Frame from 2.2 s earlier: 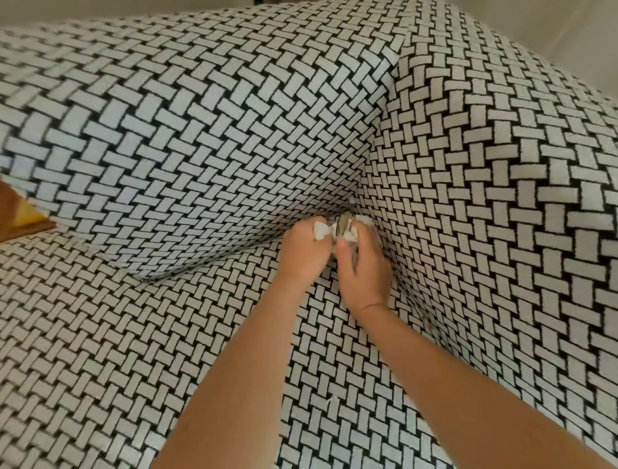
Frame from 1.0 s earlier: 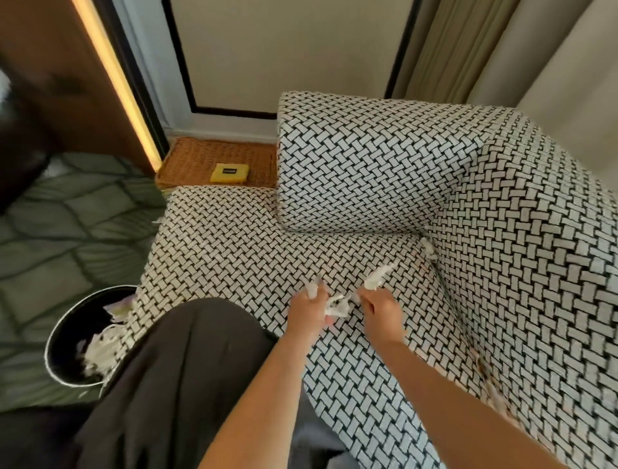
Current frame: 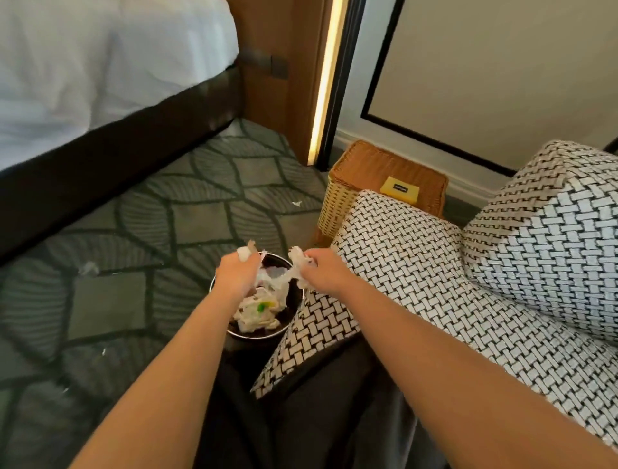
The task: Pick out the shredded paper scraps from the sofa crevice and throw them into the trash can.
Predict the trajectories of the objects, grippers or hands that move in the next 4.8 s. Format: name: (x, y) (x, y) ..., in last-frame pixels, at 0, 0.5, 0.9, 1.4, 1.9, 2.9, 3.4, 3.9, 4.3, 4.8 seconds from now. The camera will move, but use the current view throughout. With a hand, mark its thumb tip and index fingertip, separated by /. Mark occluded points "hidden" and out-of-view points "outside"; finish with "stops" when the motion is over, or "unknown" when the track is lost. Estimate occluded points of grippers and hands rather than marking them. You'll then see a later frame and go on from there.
crumpled white paper scraps: (280, 271) (256, 269) (260, 287) hidden hidden hidden hidden hidden hidden hidden
left hand: (256, 245)/(256, 261) (245, 260)/(242, 273) (251, 268)/(248, 268) (264, 272)/(267, 277) (443, 302)/(438, 297) (614, 453)/(597, 413) outside outside outside outside
right hand: (306, 268)/(299, 268) (266, 274)/(262, 278) (272, 274)/(265, 274) (294, 273)/(286, 271) (454, 308)/(437, 302) outside outside outside outside outside

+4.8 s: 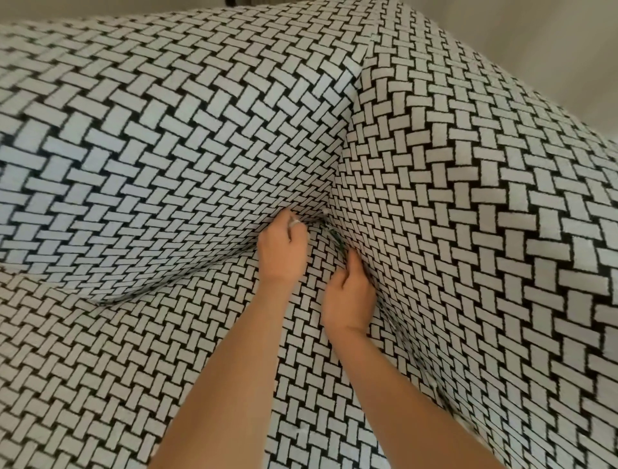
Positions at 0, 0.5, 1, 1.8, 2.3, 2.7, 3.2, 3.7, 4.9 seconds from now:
white and green paper scraps: (295, 221) (313, 233) (317, 225) (321, 213) (296, 248) (290, 300) (208, 430) outside outside
left hand: (292, 221)/(299, 236) (306, 230)/(311, 206) (318, 222)/(320, 213) (315, 209)/(322, 221) (285, 242)/(294, 251) (283, 295)/(290, 297) (196, 419)/(212, 419) outside outside
right hand: (345, 266)/(354, 242) (330, 245)/(336, 258) (330, 237)/(327, 230) (341, 239)/(333, 215) (327, 233)/(327, 215) (324, 269)/(319, 252) (193, 407)/(178, 408) outside outside

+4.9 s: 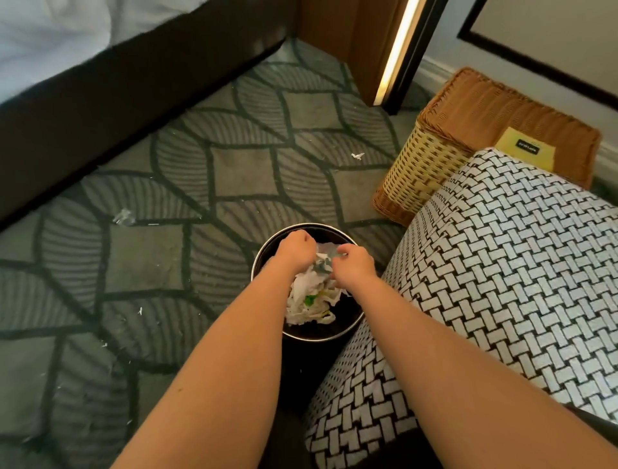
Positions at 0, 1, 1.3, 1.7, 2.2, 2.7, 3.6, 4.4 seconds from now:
left hand: (307, 239)/(309, 250) outside/(607, 331) outside unknown
right hand: (333, 259)/(334, 250) outside/(583, 322) outside outside outside unknown

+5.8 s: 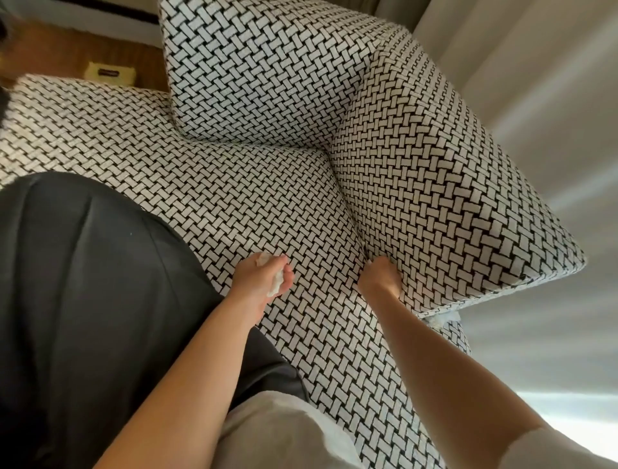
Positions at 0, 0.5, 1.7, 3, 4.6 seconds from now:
bunch of white paper shreds: (273, 278) (280, 284) (269, 227) (272, 225) outside
left hand: (287, 257)/(287, 261) (281, 239)/(298, 263) (269, 200)/(276, 217) (268, 196)/(277, 211) outside
right hand: (369, 272)/(369, 277) (322, 259)/(314, 268) (344, 212)/(347, 219) (351, 210)/(343, 209) outside

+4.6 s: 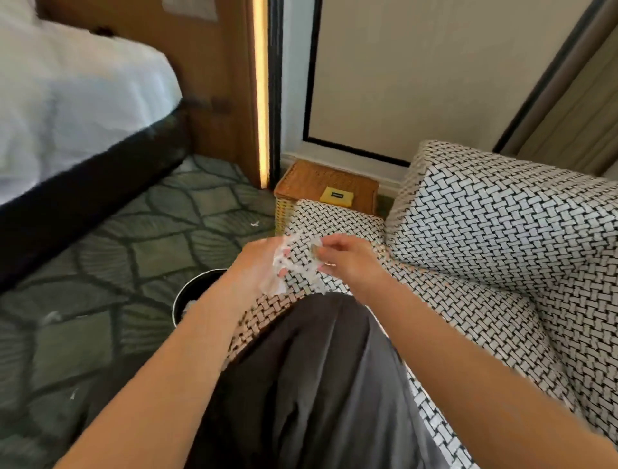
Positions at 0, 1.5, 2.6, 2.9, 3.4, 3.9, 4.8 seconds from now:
bunch of white paper shreds: (293, 263) (208, 305) (208, 305) (208, 305) hidden hidden hidden
left hand: (285, 237)/(291, 243) (204, 280)/(208, 281) (411, 279)/(413, 289) (516, 368)/(509, 375) (518, 425)/(514, 426) (499, 413)/(505, 428) (531, 467)/outside
right hand: (310, 249)/(316, 246) (232, 279)/(223, 279) (418, 291)/(405, 283) (518, 398)/(502, 380) (580, 455)/(604, 456) (581, 430)/(572, 438) outside

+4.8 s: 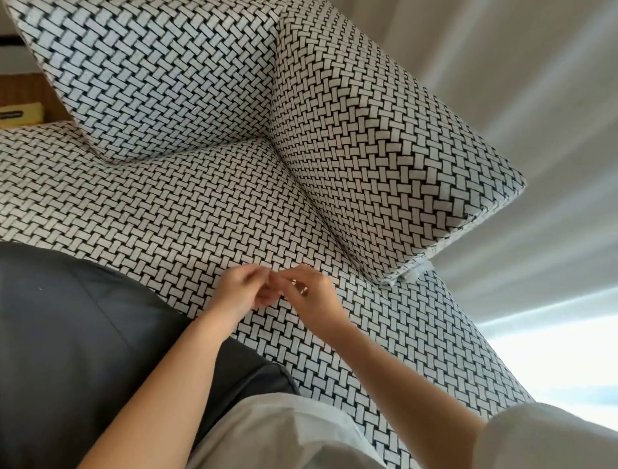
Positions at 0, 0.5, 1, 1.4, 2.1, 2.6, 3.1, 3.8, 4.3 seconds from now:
small white paper bits: (278, 278) (275, 288) (276, 289) (273, 294) (272, 302) (273, 306) (260, 298) (266, 303) (79, 245)
white paper strip: hidden hidden hidden hidden (394, 286) (394, 285) (395, 283) (373, 294) (163, 235)
left hand: (268, 270)/(279, 276) (268, 284)/(281, 283) (268, 284)/(280, 285) (268, 291)/(282, 294) (279, 294)/(287, 301) (280, 296)/(289, 303) (278, 297)/(287, 301) (273, 294)/(282, 298) (96, 228)/(102, 232)
right hand: (279, 279)/(271, 274) (355, 270)/(351, 274) (363, 275)/(350, 281) (329, 271)/(319, 275) (345, 289)/(343, 288) (380, 281)/(393, 290) (384, 282)/(397, 285) (371, 293)/(368, 309) (187, 242)/(183, 254)

